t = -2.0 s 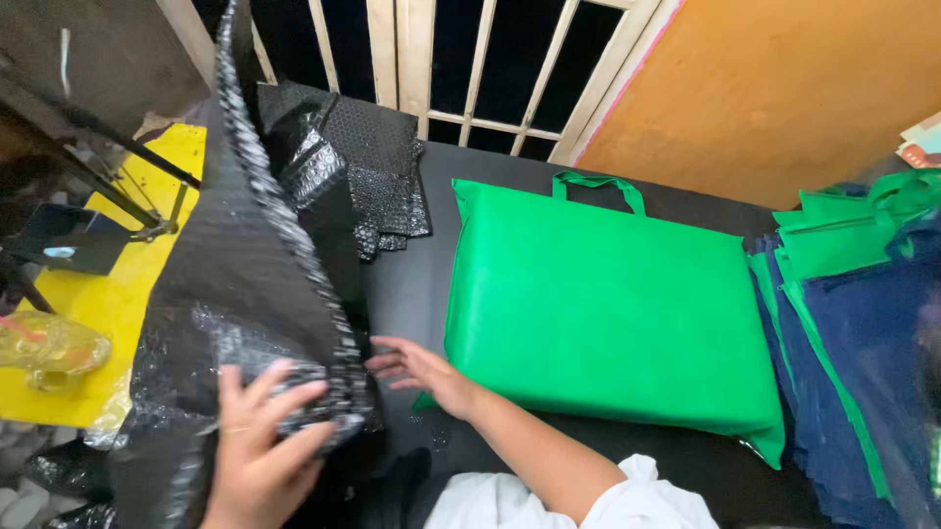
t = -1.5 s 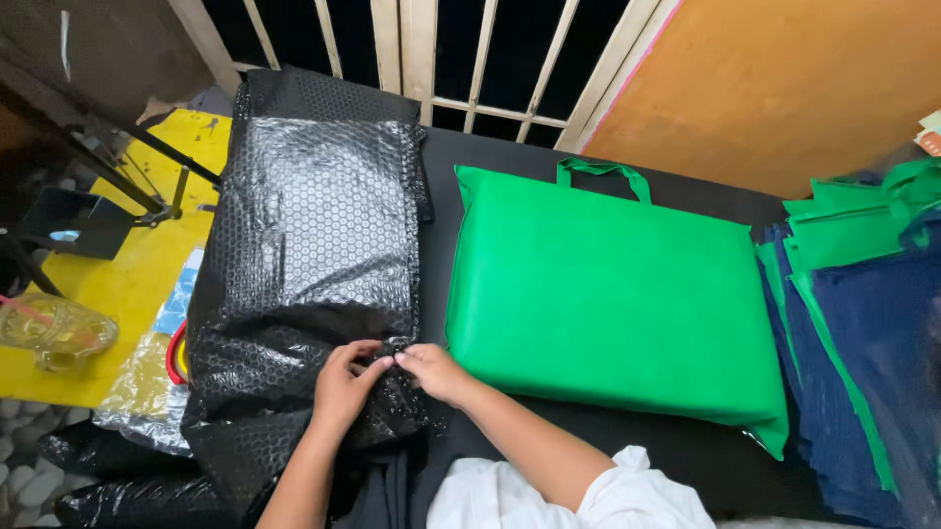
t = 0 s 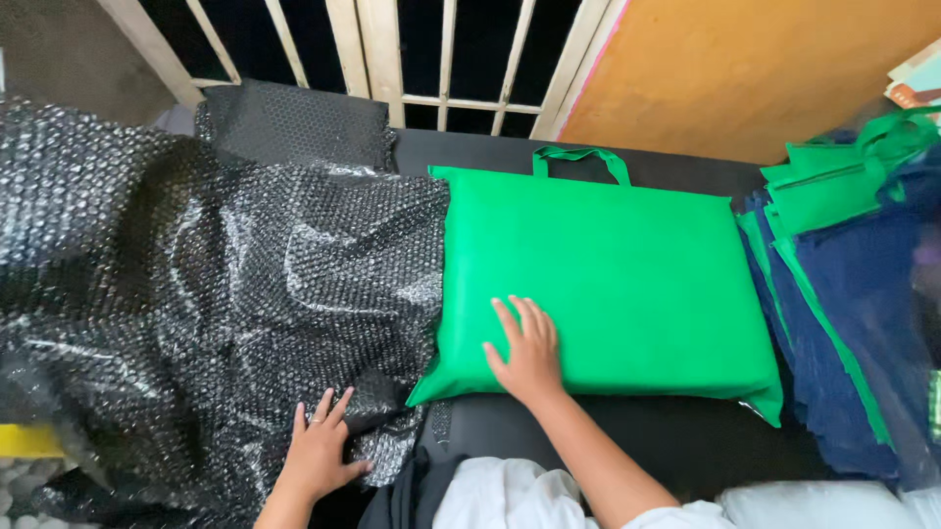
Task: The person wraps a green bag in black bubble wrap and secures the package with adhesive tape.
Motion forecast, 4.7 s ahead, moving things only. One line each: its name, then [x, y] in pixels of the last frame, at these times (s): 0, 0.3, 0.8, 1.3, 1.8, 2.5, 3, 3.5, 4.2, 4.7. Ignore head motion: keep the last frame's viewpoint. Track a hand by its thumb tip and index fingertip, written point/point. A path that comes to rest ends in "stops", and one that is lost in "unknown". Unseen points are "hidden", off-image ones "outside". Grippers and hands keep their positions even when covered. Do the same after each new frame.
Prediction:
large black bubble wrap sheet: [206, 301] [362, 272] [362, 272] [362, 272] [362, 272] [257, 326] [291, 314] [328, 302] [353, 294] [396, 291]
filled green tote bag: [595, 287] [595, 287] [583, 294] [788, 313] [900, 345] [862, 325] stops
left hand: [370, 468]/[340, 454] [358, 369]/[350, 356] [487, 313]/[440, 313] [610, 348]/[582, 363] [716, 400]/[697, 361] [413, 397]/[400, 388] [367, 378]/[341, 352] [396, 358]/[366, 324] [380, 355]/[365, 319] [485, 419]/[475, 363]
right hand: [488, 345]/[497, 302] [584, 339]/[595, 308] [755, 344]/[737, 355] outside outside [511, 398]/[489, 356] [587, 317]/[575, 311] [588, 307]/[605, 274] [622, 312]/[626, 284] [579, 369]/[576, 325]

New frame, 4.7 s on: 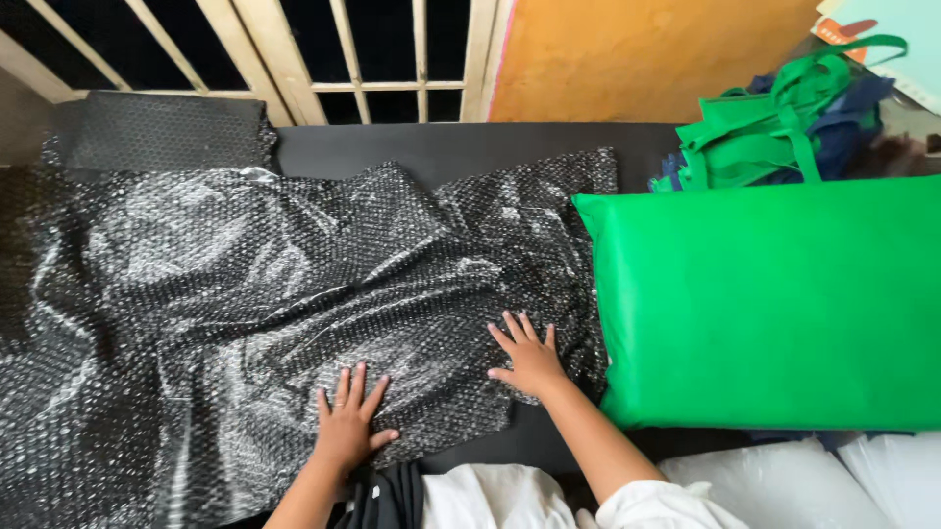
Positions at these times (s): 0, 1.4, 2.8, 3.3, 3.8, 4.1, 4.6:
large black bubble wrap sheet: [257, 323] [368, 334] [529, 284] [533, 297] [625, 305] [685, 301] [680, 267]
filled green tote bag: [787, 309] [848, 288] [272, 333] [280, 321] [403, 318] [497, 322] [520, 317]
left hand: [399, 434]/[385, 376] [623, 311]/[587, 290] [122, 370]/[66, 398] [160, 359]/[171, 365] [291, 368]/[244, 350] [381, 366]/[327, 328] [392, 338]/[345, 341]

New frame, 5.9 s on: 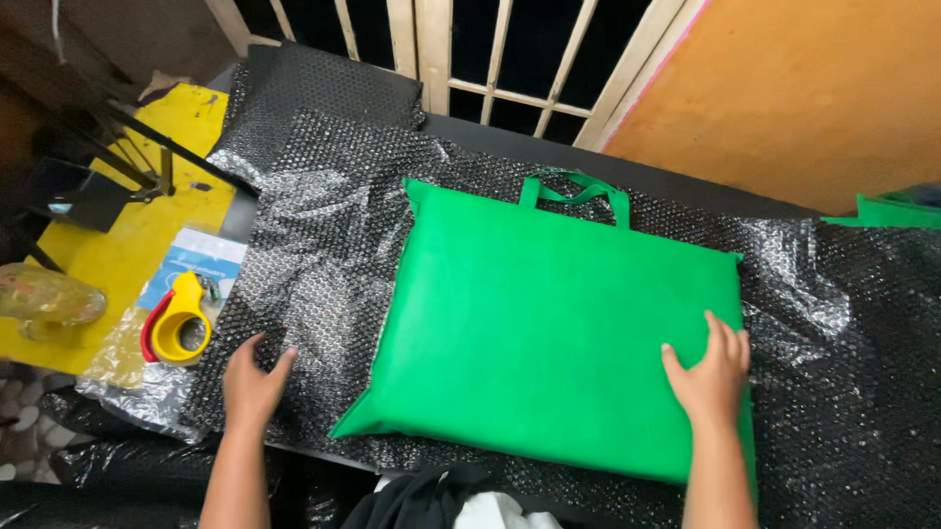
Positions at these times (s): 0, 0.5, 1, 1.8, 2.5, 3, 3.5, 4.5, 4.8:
large black bubble wrap sheet: [772, 345] [341, 296] [365, 302] [457, 304] [453, 310] [450, 321] [460, 315] [448, 292] [442, 281]
left hand: [294, 350]/[264, 335] [233, 395]/[207, 389] [256, 448]/[254, 425] [470, 491]/[475, 446] [414, 439]/[376, 382] [417, 443]/[386, 392] [416, 442]/[384, 392] [374, 444]/[365, 383] [365, 452]/[356, 387]
right hand: [666, 348]/[709, 314] [344, 239]/[325, 205] [310, 220]/[304, 220] [528, 244]/[503, 233] [465, 207]/[489, 177] [444, 147]/[455, 149] [472, 149]/[477, 132] [499, 446]/[494, 379] [501, 435]/[496, 369]

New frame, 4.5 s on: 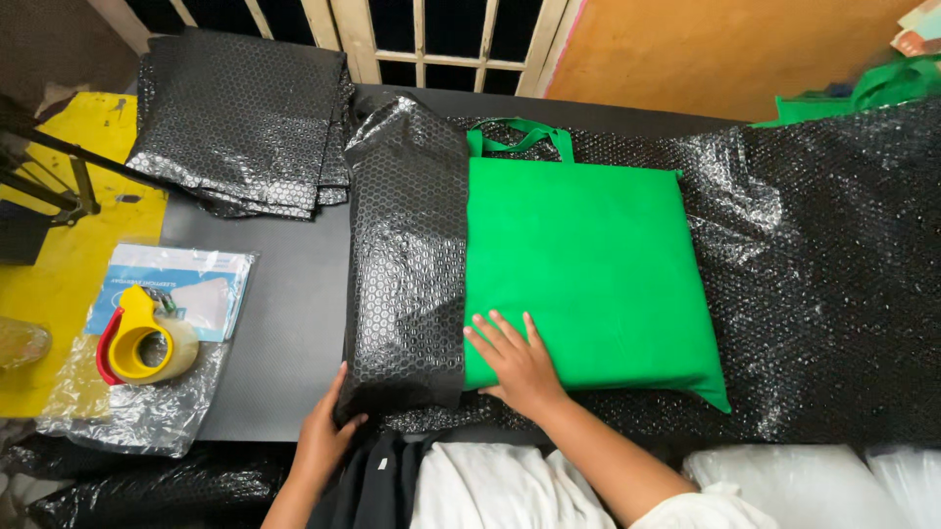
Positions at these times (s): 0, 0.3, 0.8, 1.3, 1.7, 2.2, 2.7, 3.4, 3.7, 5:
large black bubble wrap sheet: [412, 264] [404, 255] [404, 258] [411, 277] [417, 267] [741, 286] [741, 286] [741, 286] [729, 290] [516, 265]
left hand: [364, 420]/[343, 364] [357, 430]/[335, 369] [359, 430]/[339, 380] [335, 446]/[336, 436] [382, 406]/[377, 366] [449, 385]/[439, 327] [530, 386]/[501, 304] [495, 386]/[471, 304] [500, 386]/[476, 305] [466, 281]/[454, 285]
right hand: [485, 394]/[467, 331] [486, 384]/[467, 322] [441, 380]/[459, 355] [453, 404]/[463, 398] [460, 392]/[468, 387] [656, 345]/[694, 323] [704, 357]/[692, 347] [849, 352]/[855, 343] [938, 355]/outside [492, 335]/[479, 299]

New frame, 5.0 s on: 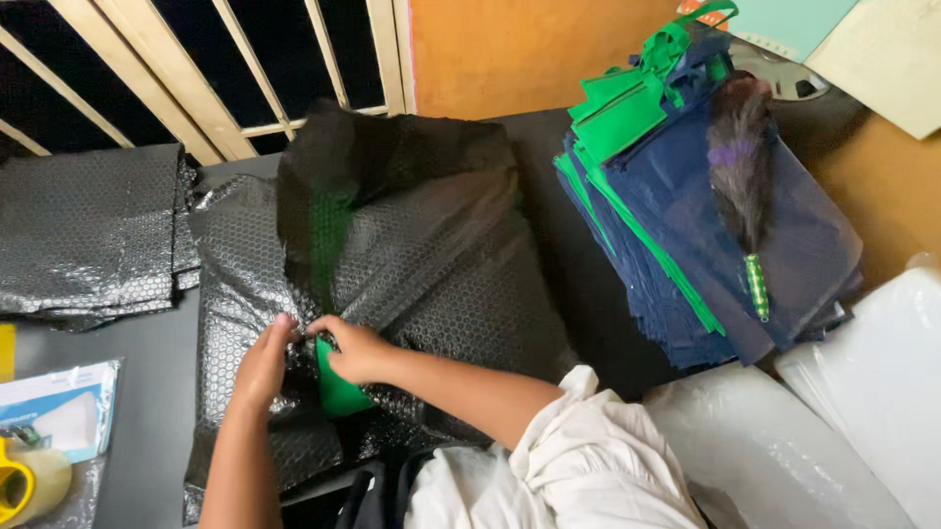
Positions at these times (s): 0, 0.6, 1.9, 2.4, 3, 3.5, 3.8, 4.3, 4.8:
large black bubble wrap sheet: [382, 287] [384, 301] [364, 306] [365, 307] [372, 308] [416, 294] [439, 275] [438, 278] [428, 272]
filled green tote bag: [341, 375] [341, 375] [341, 375] [341, 375] [378, 158] [388, 144] [408, 141] stops
left hand: [291, 315]/[297, 323] [295, 317]/[286, 323] [285, 334]/[282, 331] [284, 340]/[285, 339] [291, 337]/[201, 316] [333, 320]/[281, 301] [342, 341]/[323, 304] [362, 339]/[344, 303] [362, 326]/[353, 315]
right hand: [332, 359]/[312, 328] [359, 414]/[343, 387] [554, 370]/[556, 333] [557, 387]/[558, 381] [544, 322]/[565, 299] [556, 284]/[572, 271] [481, 290]/[488, 240] [397, 353]/[384, 337] [383, 396]/[369, 351]

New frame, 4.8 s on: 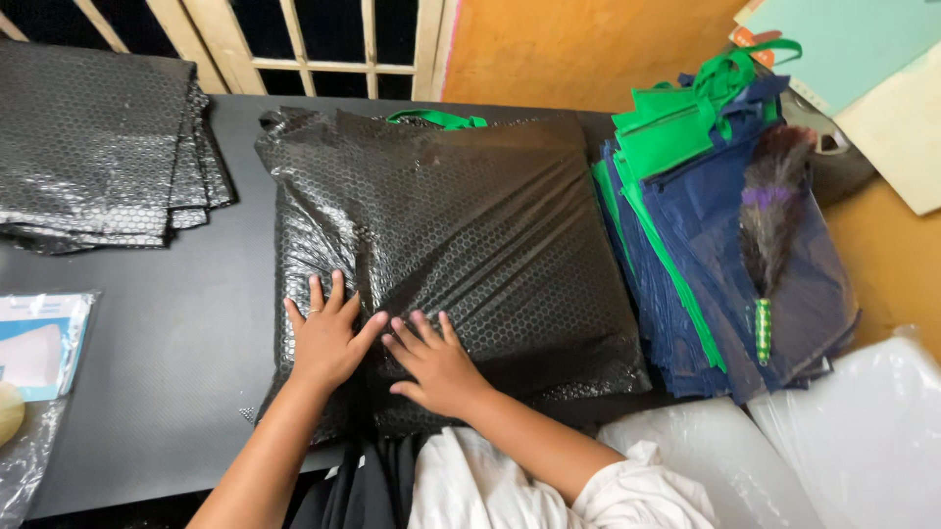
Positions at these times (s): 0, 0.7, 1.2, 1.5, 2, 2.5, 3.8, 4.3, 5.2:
yellow and red tape dispenser: [9, 413] [9, 413] [9, 413] [9, 413] [9, 413] [9, 413] [221, 324] [435, 291] [448, 308]
left hand: [380, 314]/[368, 299] [368, 304]/[350, 285] [367, 304]/[367, 297] [372, 311]/[372, 299] [386, 317]/[372, 295] [367, 312]/[374, 292] [249, 381]/[243, 361] [415, 336]/[417, 318] [426, 352]/[422, 338]
right hand: [392, 391]/[384, 342] [625, 344]/[645, 323] [630, 369]/[630, 362] [599, 381]/[605, 380] [570, 327]/[572, 310] [398, 366]/[384, 322] [397, 361]/[393, 326] [404, 404]/[395, 366] [477, 254]/[460, 255]

